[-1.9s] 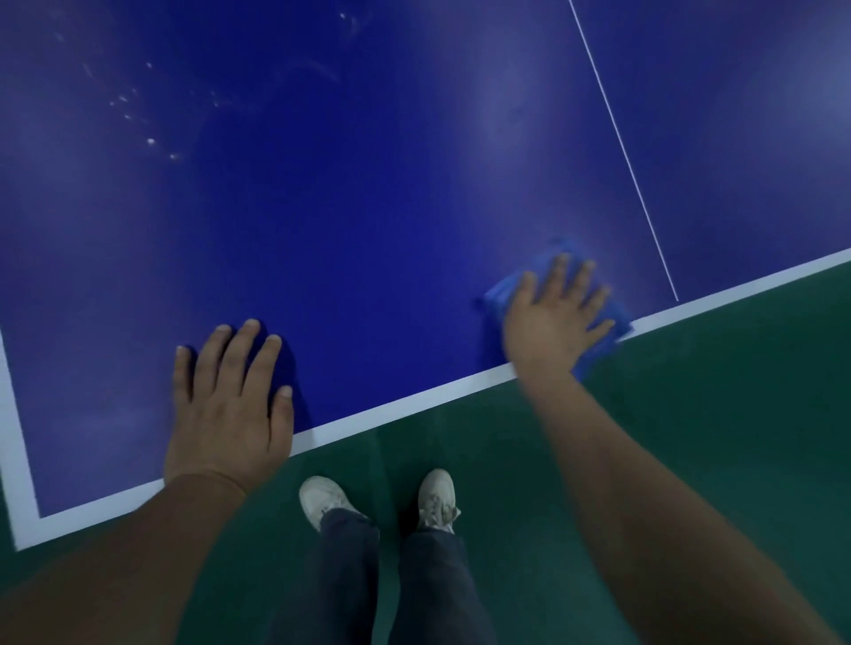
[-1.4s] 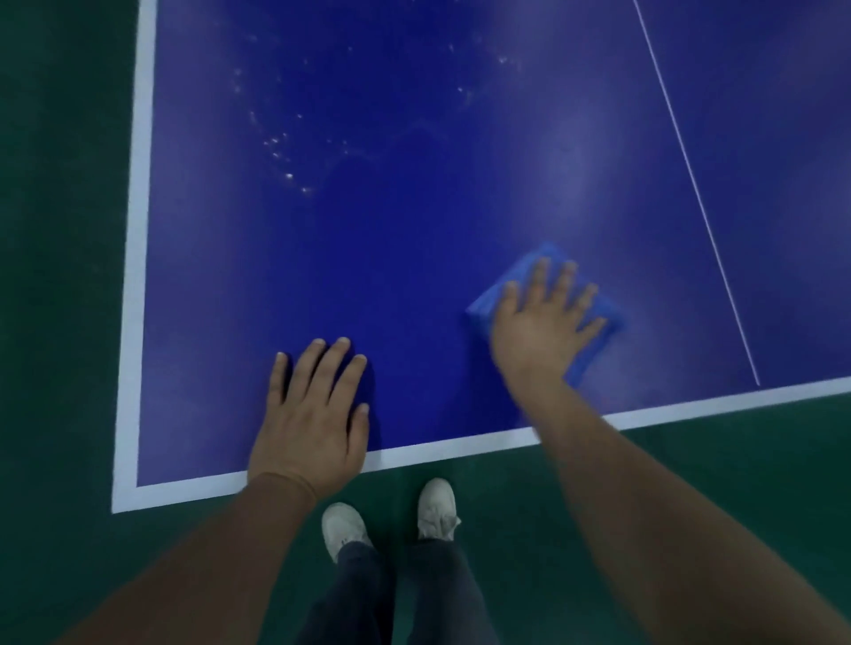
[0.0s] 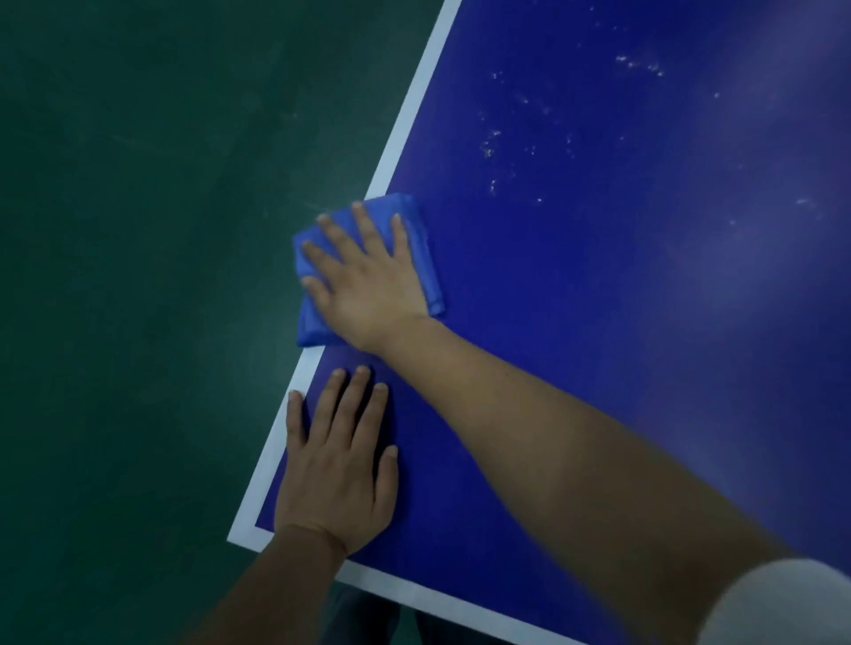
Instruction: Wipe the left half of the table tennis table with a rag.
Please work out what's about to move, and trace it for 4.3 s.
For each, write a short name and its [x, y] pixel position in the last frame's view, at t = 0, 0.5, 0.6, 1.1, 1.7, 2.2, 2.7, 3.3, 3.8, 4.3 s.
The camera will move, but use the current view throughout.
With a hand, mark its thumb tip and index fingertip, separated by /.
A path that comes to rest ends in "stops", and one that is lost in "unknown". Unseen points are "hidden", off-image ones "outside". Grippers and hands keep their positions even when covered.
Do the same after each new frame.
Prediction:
folded blue rag: [367, 270] [373, 268] [462, 292] [518, 256] [417, 256] [512, 288] [415, 513] [441, 523] [327, 481] [315, 451]
left hand: [388, 445]/[375, 390] [387, 443]/[373, 389] [387, 444]/[371, 390] [387, 444]/[368, 387] [385, 442]/[368, 387] [386, 443]/[371, 386] [366, 447]/[371, 383] [320, 461]/[330, 402] [214, 479]/[226, 424] [221, 495]/[246, 442]
right hand: [310, 276]/[311, 237] [322, 280]/[322, 247] [425, 296]/[428, 258] [487, 248]/[503, 209] [378, 260]/[379, 220] [477, 298]/[473, 258] [367, 504]/[383, 448] [401, 508]/[427, 455] [282, 500]/[281, 443] [264, 460]/[274, 400]

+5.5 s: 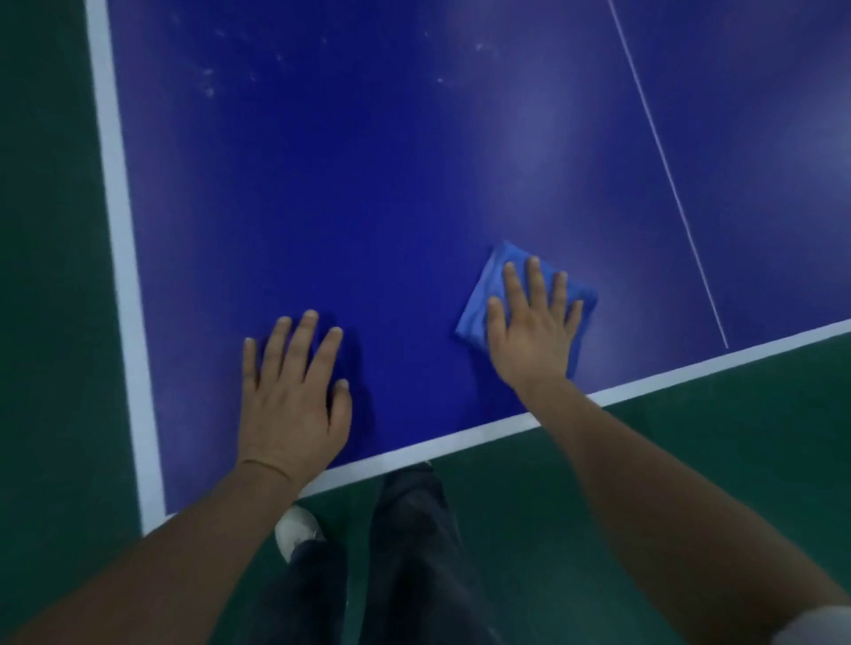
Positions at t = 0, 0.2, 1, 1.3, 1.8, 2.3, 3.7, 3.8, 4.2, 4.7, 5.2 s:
folded blue rag: [527, 311] [561, 281] [555, 159] [630, 146] [623, 96] [624, 86] [218, 95] [253, 76] [138, 88] [196, 41] [243, 33]
left hand: [338, 381]/[326, 333] [403, 298]/[385, 255] [399, 222]/[368, 190] [394, 230]/[369, 198] [395, 233]/[369, 199] [395, 237]/[371, 201] [250, 228]/[216, 199] [250, 232]/[216, 202] [257, 238]/[223, 210] stops
right hand: [497, 300]/[514, 269] [539, 271]/[552, 243] [530, 147]/[541, 124] [619, 115]/[645, 113] [609, 70]/[630, 63] [614, 59]/[638, 56] [172, 96]/[173, 55] [222, 76]/[219, 35] [93, 90]/[88, 47] [155, 30]/outside [198, 16]/outside

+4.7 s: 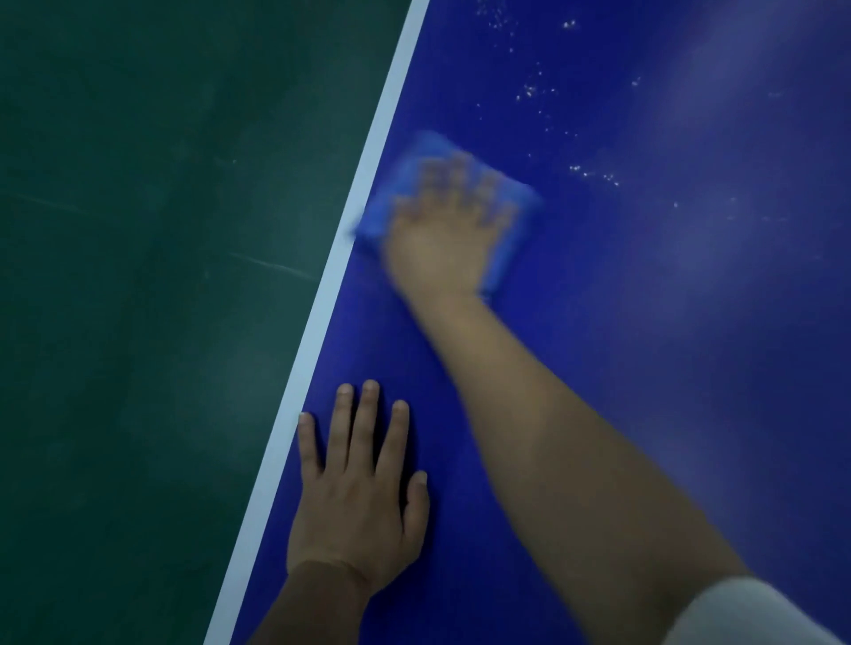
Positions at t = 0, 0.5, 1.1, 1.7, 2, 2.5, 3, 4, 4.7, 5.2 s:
folded blue rag: [447, 217] [499, 227] [415, 203] [373, 271] [442, 170] [427, 242] [600, 246] [835, 295] outside outside
left hand: [412, 473]/[388, 409] [412, 473]/[390, 407] [412, 474]/[390, 409] [413, 474]/[391, 409] [414, 473]/[389, 410] [411, 472]/[389, 409] [414, 470]/[389, 402] [595, 335]/[572, 285] stops
right hand: [414, 202]/[443, 161] [464, 204]/[506, 171] [371, 213]/[362, 165] [323, 307]/[312, 249] [393, 171]/[402, 129] [378, 255]/[380, 203] [560, 223]/[600, 194] [809, 269]/outside outside outside

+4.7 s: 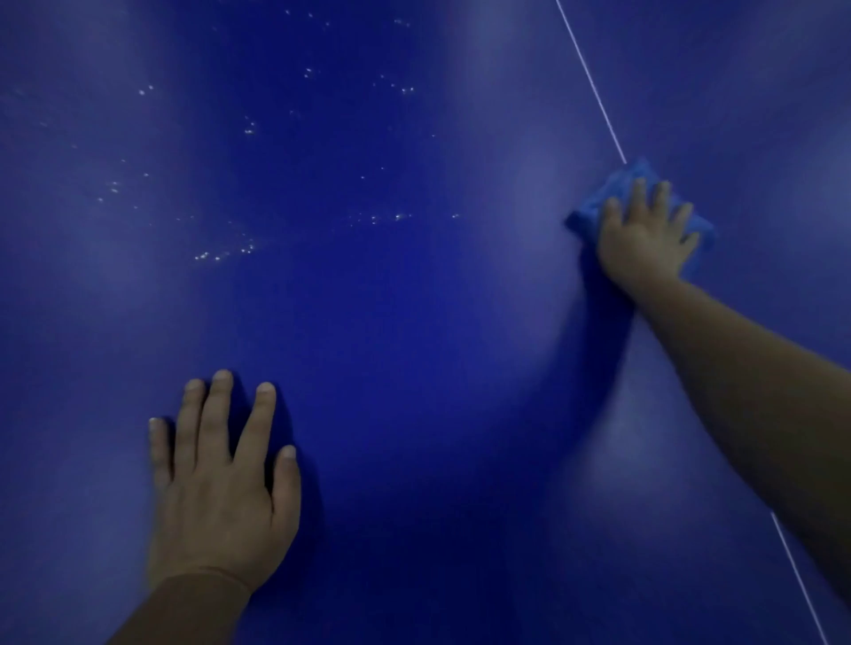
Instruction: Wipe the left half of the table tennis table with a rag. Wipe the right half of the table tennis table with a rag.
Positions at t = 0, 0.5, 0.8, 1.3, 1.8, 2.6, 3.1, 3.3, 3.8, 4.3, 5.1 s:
folded blue rag: [642, 222] [569, 224] [394, 225] [401, 197] [361, 213] [326, 311] [242, 230] [61, 202] [65, 154] [61, 197] [302, 62]
left hand: [282, 446]/[256, 388] [281, 447]/[256, 390] [280, 448]/[256, 392] [282, 450]/[263, 393] [288, 450]/[261, 375] outside/[30, 362] [2, 454]/[44, 378] outside [113, 174]/[147, 126] [62, 257]/[142, 237] [316, 98]/[368, 84]
right hand: [611, 206]/[640, 186] [541, 201]/[572, 178] [354, 211]/[395, 177] [356, 181]/[398, 149] [305, 198]/[351, 166] [279, 285]/[346, 266] [197, 197]/[264, 181] outside/[58, 150] [157, 288]/[228, 276] [169, 279]/[230, 273] [380, 188]/[433, 213]

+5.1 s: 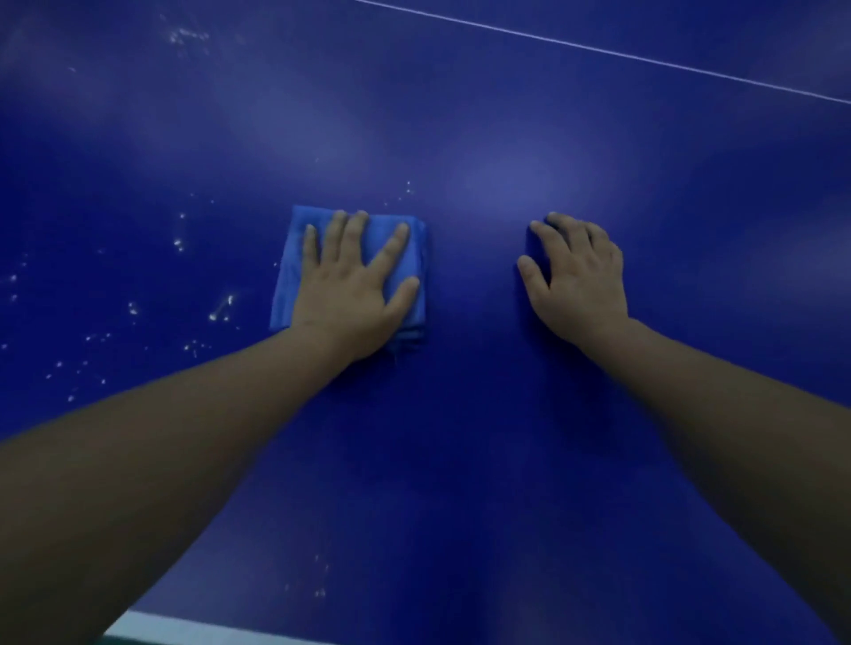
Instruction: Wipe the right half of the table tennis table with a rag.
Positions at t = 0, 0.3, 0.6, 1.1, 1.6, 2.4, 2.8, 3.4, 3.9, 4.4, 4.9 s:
folded blue rag: [350, 277] [409, 367] [406, 221] [500, 249] [403, 144] [403, 63] [310, 41] [364, 110] [342, 221] [328, 278] [301, 304]
left hand: [409, 278]/[397, 224] [449, 398]/[477, 345] [463, 239]/[456, 188] [543, 268]/[553, 217] [456, 152]/[452, 109] [450, 67]/[442, 29] [358, 37]/[336, 2] [411, 130]/[416, 82] [388, 250]/[400, 200] [376, 307]/[389, 254] [360, 326]/[362, 269]
right hand: [526, 259]/[541, 226] [536, 244]/[563, 208] [563, 242]/[591, 207] [567, 245]/[587, 208] [557, 215]/[585, 189] [551, 202]/[581, 180] stops

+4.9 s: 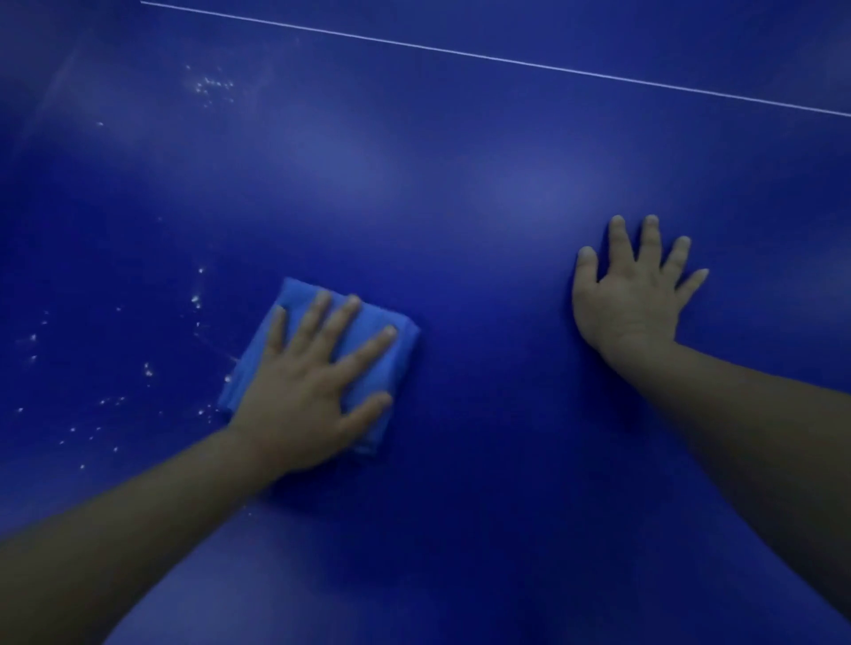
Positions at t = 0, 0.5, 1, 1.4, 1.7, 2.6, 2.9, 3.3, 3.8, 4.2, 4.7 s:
folded blue rag: [319, 364] [266, 430] [223, 432] [283, 517] [338, 527] [282, 605] [335, 612] [281, 527] [201, 471] [156, 461] [49, 478]
left hand: [381, 388]/[384, 324] [333, 441]/[323, 369] [293, 431]/[273, 362] [347, 524]/[342, 450] [407, 528]/[385, 451] outside outside outside outside outside outside
right hand: [589, 252]/[622, 223] [483, 412]/[489, 355] [480, 426]/[484, 368] [482, 425]/[488, 366] [486, 422]/[493, 365] [232, 597]/[279, 531] [283, 585]/[351, 533] [241, 514]/[291, 457] [151, 479]/[201, 415] [113, 477]/[145, 403] [15, 512]/[25, 445]

